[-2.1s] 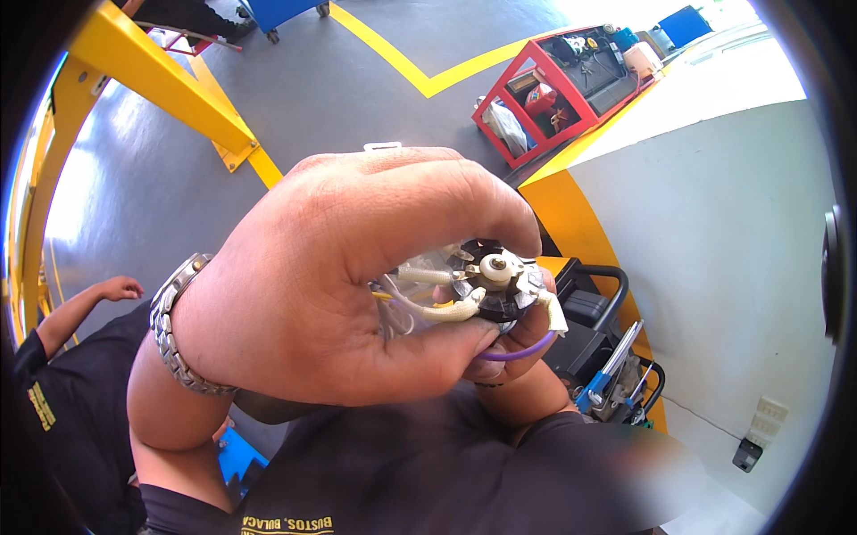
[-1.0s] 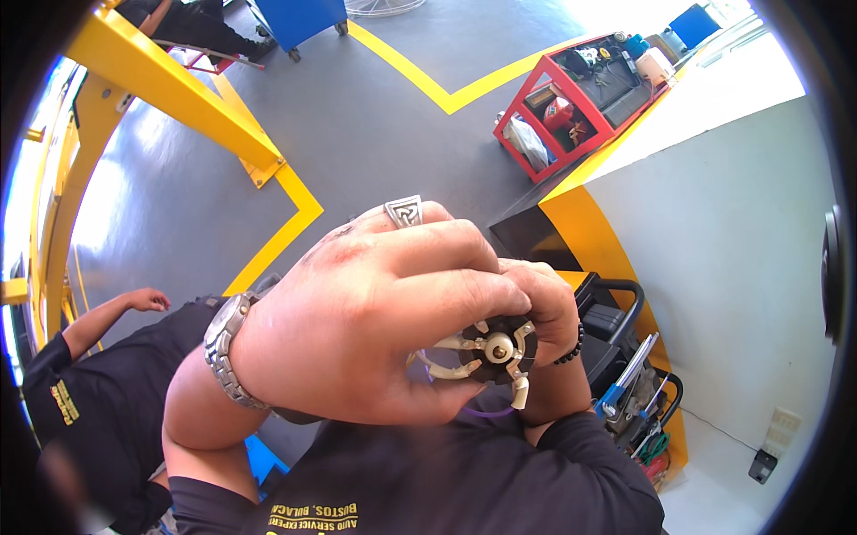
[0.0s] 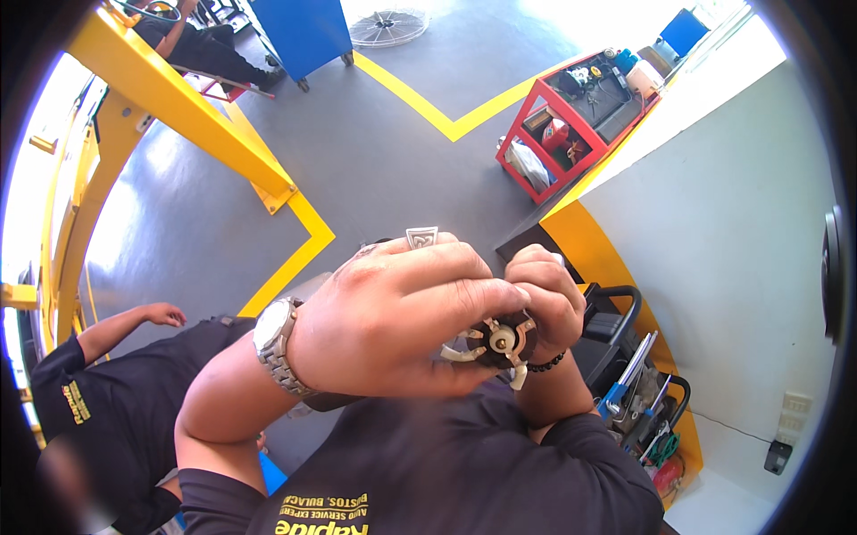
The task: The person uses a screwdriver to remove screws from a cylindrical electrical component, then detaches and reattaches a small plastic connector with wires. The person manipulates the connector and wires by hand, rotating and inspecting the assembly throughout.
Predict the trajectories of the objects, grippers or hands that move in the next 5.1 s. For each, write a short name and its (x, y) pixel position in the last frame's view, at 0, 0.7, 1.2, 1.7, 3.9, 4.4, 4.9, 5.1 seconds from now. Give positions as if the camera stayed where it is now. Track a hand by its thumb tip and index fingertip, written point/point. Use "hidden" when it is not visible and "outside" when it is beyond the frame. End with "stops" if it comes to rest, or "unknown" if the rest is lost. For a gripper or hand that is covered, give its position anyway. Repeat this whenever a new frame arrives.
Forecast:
black and white rotary switch connector with wires: (502, 340) (491, 337) (496, 310) (498, 317) (496, 311) (488, 321) (468, 325) (479, 321)
left hand: (479, 358)/(519, 295) (472, 354)/(520, 298) (479, 335)/(506, 262) (494, 355)/(516, 276) unknown
right hand: (464, 306)/(502, 288) (477, 298)/(445, 293) (532, 307)/(492, 264) (519, 300)/(454, 274) (450, 300)/(479, 252) (444, 309)/(480, 264) (431, 324)/(477, 281) (433, 327)/(488, 293)

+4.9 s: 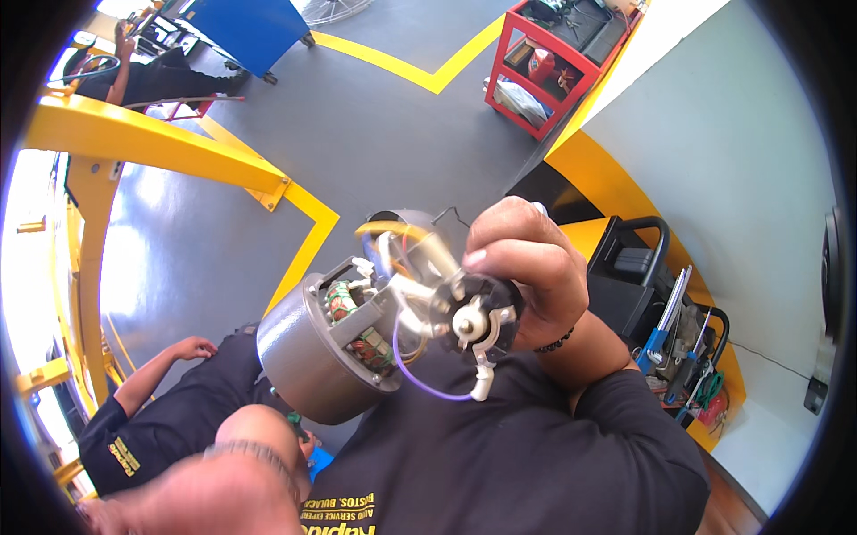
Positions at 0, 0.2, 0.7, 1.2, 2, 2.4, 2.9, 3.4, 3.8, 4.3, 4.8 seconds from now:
black and white rotary switch connector with wires: (474, 317) (487, 308) (456, 322) (403, 376) (322, 372) (300, 361) (197, 213) (192, 215) (187, 216) (245, 235) (282, 255)
right hand: (430, 319)/(476, 262) (434, 322)/(493, 274) (444, 380)/(451, 296) (418, 405)/(437, 282) (376, 396)/(359, 396) (381, 409)/(356, 388) (446, 479)/(467, 470) (529, 471)/(530, 448) (550, 460)/(548, 461) (527, 444)/(526, 442) (528, 454)/(531, 451)

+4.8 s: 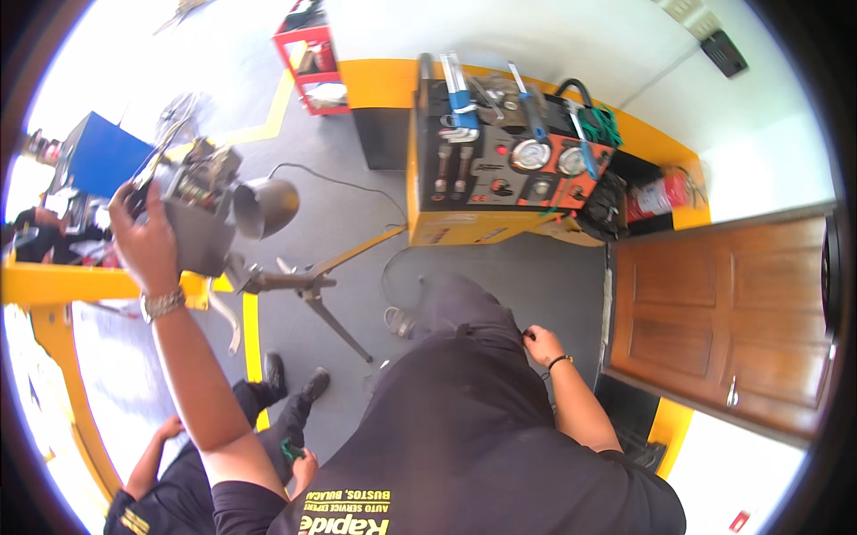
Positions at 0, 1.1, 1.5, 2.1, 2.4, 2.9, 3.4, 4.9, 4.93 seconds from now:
black and white rotary switch connector with wires: (138, 199) (138, 209) (157, 225) (157, 209) (161, 212) (163, 202) stops
left hand: (152, 184)/(131, 187) (155, 213)/(134, 203) (171, 232)/(139, 226) (191, 215)/(138, 211) (185, 214)/(150, 209) (199, 206)/(148, 210) (188, 194)/(148, 204) (196, 205)/(147, 205) (196, 205)/(147, 204)
right hand: (522, 335)/(526, 333) (432, 259)/(441, 253) (239, 168)/(228, 152) (167, 217)/(150, 190) (176, 210)/(153, 193) (178, 173)/(155, 179) stops

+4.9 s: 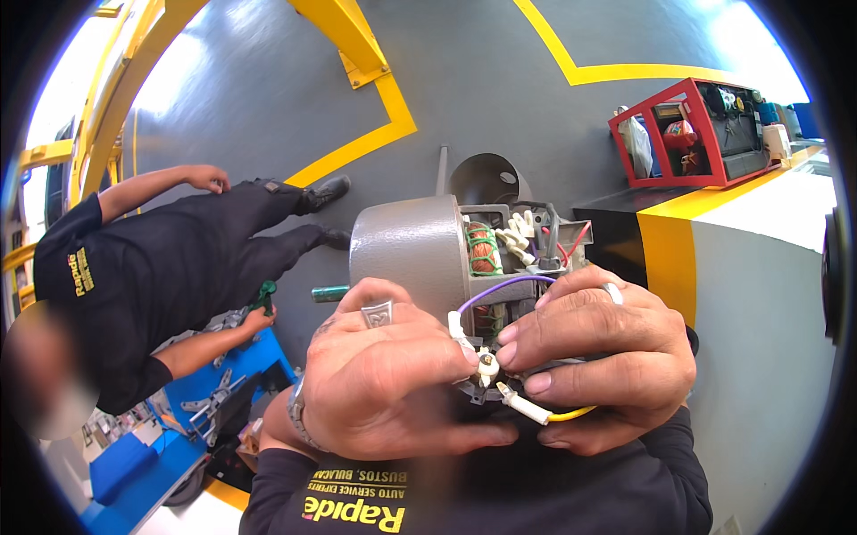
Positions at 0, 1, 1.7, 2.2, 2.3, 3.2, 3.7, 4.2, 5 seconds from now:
black and white rotary switch connector with wires: (485, 369) (492, 360) (505, 361) (505, 359) (507, 359) (506, 370) (504, 359) (511, 352) (522, 354)
left hand: (494, 436)/(473, 361) (476, 451)/(456, 350) (502, 429)/(490, 354) (509, 418)/(492, 352) (509, 424)/(491, 354) (513, 435)/(484, 367) (512, 421)/(498, 347) (522, 415)/(491, 345) (515, 385)/(499, 343)
right hand: (538, 439)/(537, 383) (498, 414)/(521, 363) (527, 386)/(536, 340) (532, 381)/(535, 342) (533, 385)/(535, 341) (517, 398)/(537, 356) (506, 396)/(530, 344) (526, 376)/(542, 342) (528, 397)/(555, 361)

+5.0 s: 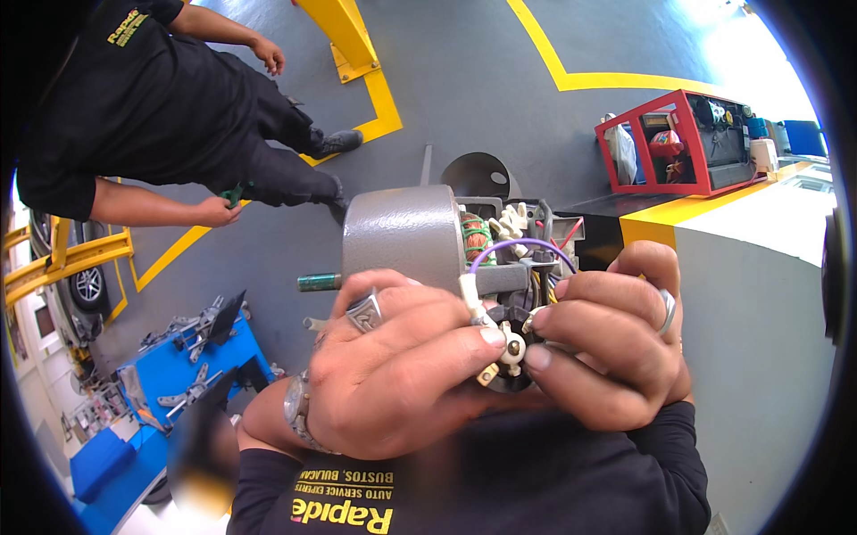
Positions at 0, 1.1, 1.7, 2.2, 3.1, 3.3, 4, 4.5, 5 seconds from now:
black and white rotary switch connector with wires: (510, 350) (482, 311) (467, 324) (466, 310) (474, 319) (480, 326) (496, 328) (490, 326) (474, 317)
left hand: (501, 381)/(489, 338) (448, 337)/(437, 247) (431, 332)/(441, 270) (427, 336)/(429, 261) (445, 337)/(447, 276) (445, 336)/(460, 292) (461, 330)/(472, 305) (459, 327)/(464, 305) (465, 339)/(449, 296)
right hand: (515, 394)/(546, 357) (525, 430)/(549, 354) (517, 425)/(543, 365) (522, 431)/(539, 368) (527, 428)/(539, 359) (531, 418)/(544, 356) (542, 412)/(543, 347) (542, 421)/(536, 364) (535, 416)/(527, 358)

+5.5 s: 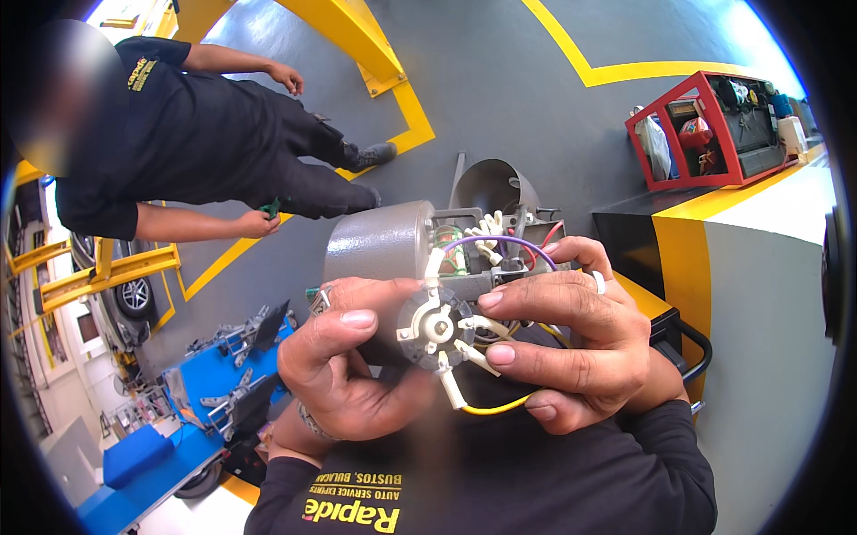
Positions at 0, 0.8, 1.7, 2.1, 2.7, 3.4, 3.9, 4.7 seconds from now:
black and white rotary switch connector with wires: (438, 328) (434, 340) (419, 325) (422, 357) (427, 349) (428, 361) (429, 368) (431, 403)
left hand: (447, 367)/(358, 314) (427, 361)/(379, 312) (440, 344)/(373, 296) (446, 355)/(383, 328) (429, 339)/(385, 302) (444, 359)/(392, 319) (412, 373)/(370, 318) (392, 426)/(383, 375)
right hand: (521, 397)/(492, 354) (499, 387)/(495, 369) (460, 409)/(495, 296) (423, 386)/(458, 317) (430, 380)/(466, 332) (436, 390)/(458, 341) (427, 401)/(459, 352) (418, 439)/(465, 383)

